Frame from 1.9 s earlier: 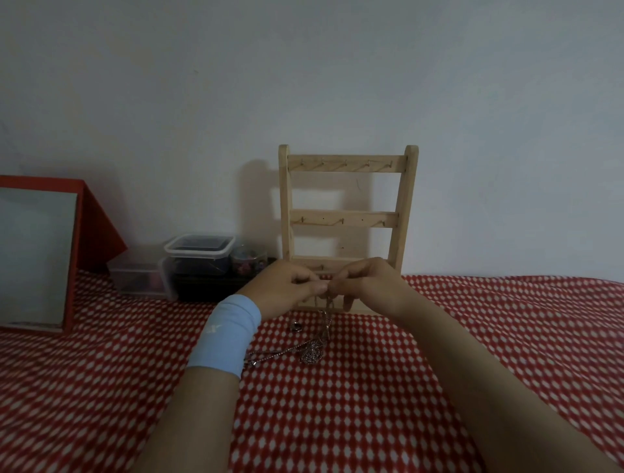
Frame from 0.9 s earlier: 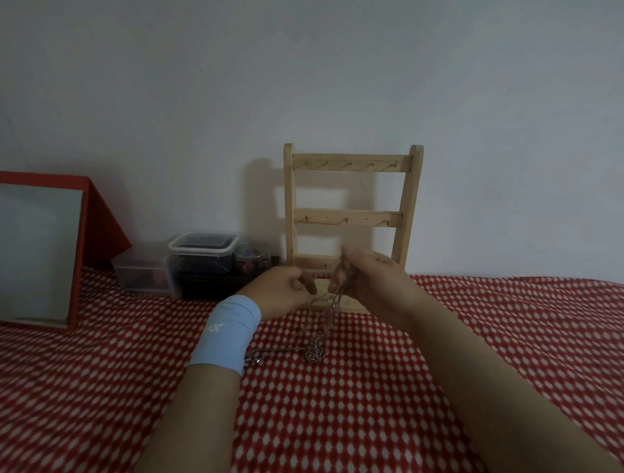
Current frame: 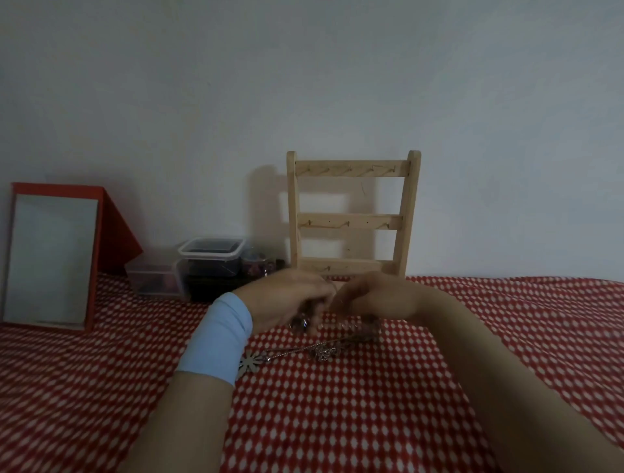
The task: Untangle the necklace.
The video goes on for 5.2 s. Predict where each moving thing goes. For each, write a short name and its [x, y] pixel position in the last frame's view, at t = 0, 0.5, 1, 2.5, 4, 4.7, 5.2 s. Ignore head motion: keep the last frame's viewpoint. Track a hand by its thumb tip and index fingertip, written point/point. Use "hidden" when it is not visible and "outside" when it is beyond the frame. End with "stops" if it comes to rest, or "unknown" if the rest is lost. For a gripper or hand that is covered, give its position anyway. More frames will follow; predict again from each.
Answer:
tangled silver necklaces with leaf and ring pendants: [328, 346] [348, 359] [337, 352] [335, 345] [329, 346] [322, 341] [319, 339]
left hand: [333, 287]/[334, 305] [320, 342]/[326, 330] [277, 347]/[274, 344] [274, 336]/[278, 331] [305, 291]/[303, 293] [311, 292]/[309, 291] [307, 287]/[316, 278]
right hand: [347, 309]/[334, 313] [339, 334]/[332, 331] [327, 336]/[323, 334] [318, 274]/[311, 300] [320, 304]/[316, 290] [318, 298]/[310, 296] [317, 292]/[322, 299]

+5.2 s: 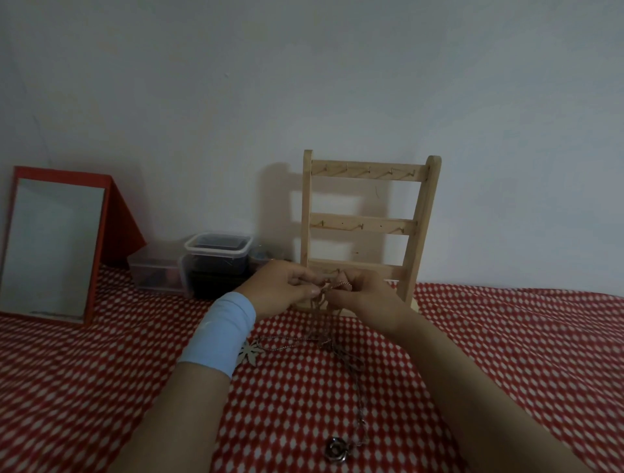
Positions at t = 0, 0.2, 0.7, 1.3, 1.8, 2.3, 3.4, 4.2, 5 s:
tangled silver necklaces with leaf and ring pendants: [330, 343] [328, 346] [326, 346] [325, 345] [328, 343] [315, 349] [253, 340] [304, 370] [328, 378]
left hand: [319, 289]/[328, 281] [315, 291]/[319, 296] [318, 285]/[325, 289] [301, 286]/[302, 301] [294, 270]/[295, 267] [266, 294]/[278, 298] [230, 339]/[242, 322] [250, 330]/[250, 336] [311, 360]/[313, 357]
right hand: [328, 294]/[333, 302] [324, 296]/[333, 296] [327, 282]/[323, 287] [337, 286]/[335, 296] [338, 282]/[348, 296] [354, 327]/[356, 314] [237, 353]/[265, 334] [351, 266]/[354, 286] [331, 369]/[332, 363]

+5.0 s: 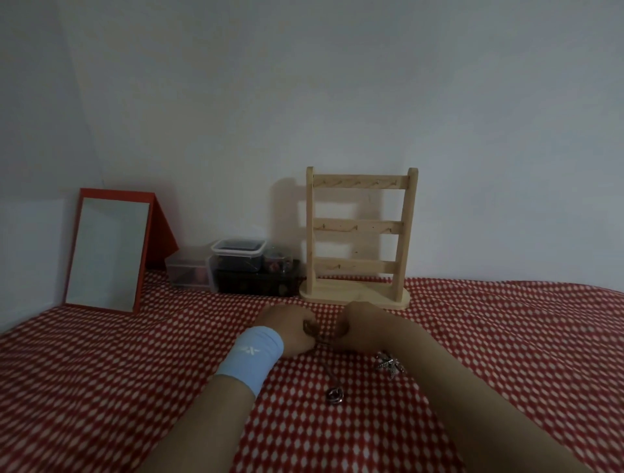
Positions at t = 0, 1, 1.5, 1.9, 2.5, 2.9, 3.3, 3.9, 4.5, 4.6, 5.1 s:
tangled silver necklaces with leaf and ring pendants: [330, 351] [329, 322] [321, 326] [307, 331] [293, 337] [293, 333] [295, 328] [301, 323] stops
left hand: [315, 335]/[317, 334] [294, 290]/[302, 290] [294, 334]/[283, 327] [283, 325]/[287, 314] [305, 322]/[298, 321] [305, 315]/[307, 311] [303, 302]/[308, 307] [316, 287]/[315, 286] [310, 286]/[315, 294] [310, 284]/[315, 291] [299, 280]/[299, 294]
right hand: [332, 344]/[333, 340] [352, 315]/[361, 315] [339, 318]/[336, 317] [329, 315]/[328, 316] [315, 321]/[313, 322] [304, 315]/[304, 311] [313, 305]/[308, 304] [316, 287]/[306, 293] [319, 291]/[312, 293] [314, 283]/[310, 292] [319, 280]/[319, 307]

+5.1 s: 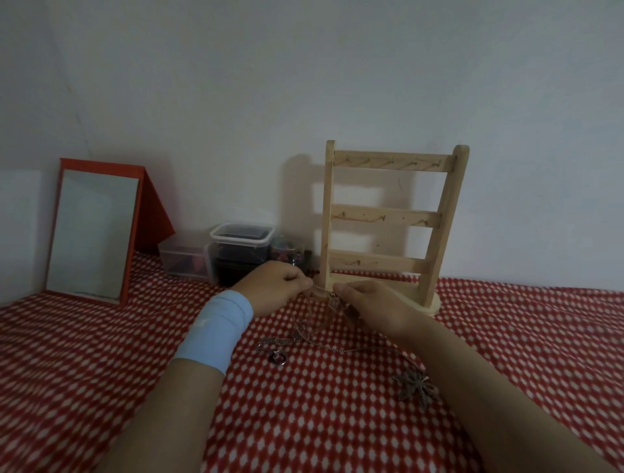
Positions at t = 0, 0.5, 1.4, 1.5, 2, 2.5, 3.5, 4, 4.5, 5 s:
tangled silver necklaces with leaf and ring pendants: [308, 332] [313, 333] [317, 331] [317, 331] [310, 322] [313, 325] [320, 331] [327, 332] [328, 332] [332, 328]
left hand: [312, 279]/[312, 295] [332, 297]/[330, 292] [321, 284]/[328, 295] [321, 278]/[329, 292] [306, 246]/[314, 263] [319, 266]/[323, 272] [319, 270]/[330, 279] [328, 273]/[332, 288] [322, 297]/[329, 282] [325, 292]/[326, 282]
right hand: [337, 280]/[336, 313] [329, 281]/[333, 310] [339, 290]/[329, 287] [337, 292]/[326, 294] [346, 284]/[339, 298] [349, 286]/[337, 298] [334, 269]/[333, 293] [337, 276]/[329, 281] [334, 292]/[329, 300] [346, 276]/[335, 276]

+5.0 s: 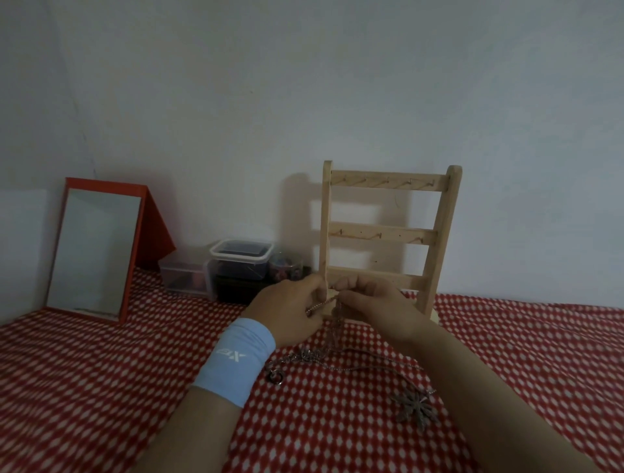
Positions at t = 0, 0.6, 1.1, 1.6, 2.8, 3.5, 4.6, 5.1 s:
tangled silver necklaces with leaf and ring pendants: [330, 346] [328, 347] [329, 358] [330, 357] [304, 352] [287, 348] [344, 359] [305, 351]
left hand: [322, 310]/[324, 299] [291, 308]/[312, 306] [309, 349]/[310, 349] [317, 354]/[321, 351] [269, 250]/[246, 275] [202, 296]/[216, 298] [329, 343]/[324, 319] [269, 332]/[284, 324]
right hand: [343, 294]/[333, 294] [343, 295]/[326, 300] [347, 318]/[339, 327] [328, 340]/[335, 337] [359, 266]/[350, 282] [300, 292]/[293, 268] [365, 362]/[356, 346] [381, 346]/[377, 333]

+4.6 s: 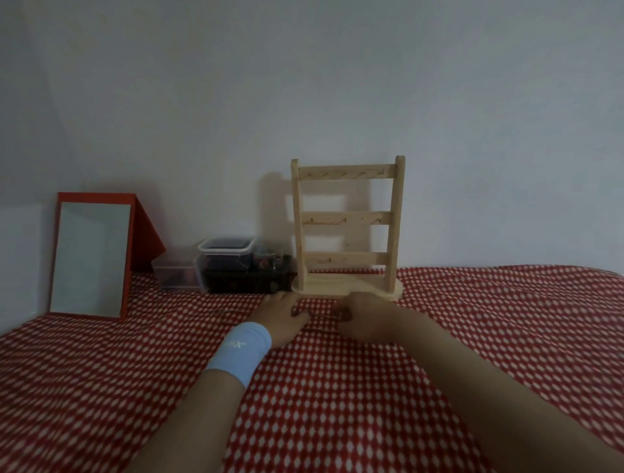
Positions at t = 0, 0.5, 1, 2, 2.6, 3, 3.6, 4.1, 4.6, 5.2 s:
tangled silver necklaces with leaf and ring pendants: [322, 326] [289, 324] [288, 327] [326, 352] [319, 340] [304, 327] [311, 328] [312, 326] stops
left hand: [308, 314]/[304, 296] [256, 310]/[269, 304] [264, 337]/[255, 355] [305, 346]/[313, 345] [303, 308]/[308, 317] [300, 300]/[311, 301] [311, 280]/[320, 280] [320, 288]/[325, 292] [325, 292]/[330, 300] [319, 284]/[327, 291]
right hand: [339, 325]/[332, 315] [352, 312]/[349, 303] [306, 320]/[308, 321] [350, 365]/[353, 335] [316, 312]/[316, 328] [310, 312]/[308, 324] [319, 282]/[316, 300] [333, 283]/[335, 298] [331, 275]/[339, 301] [333, 277]/[336, 298]

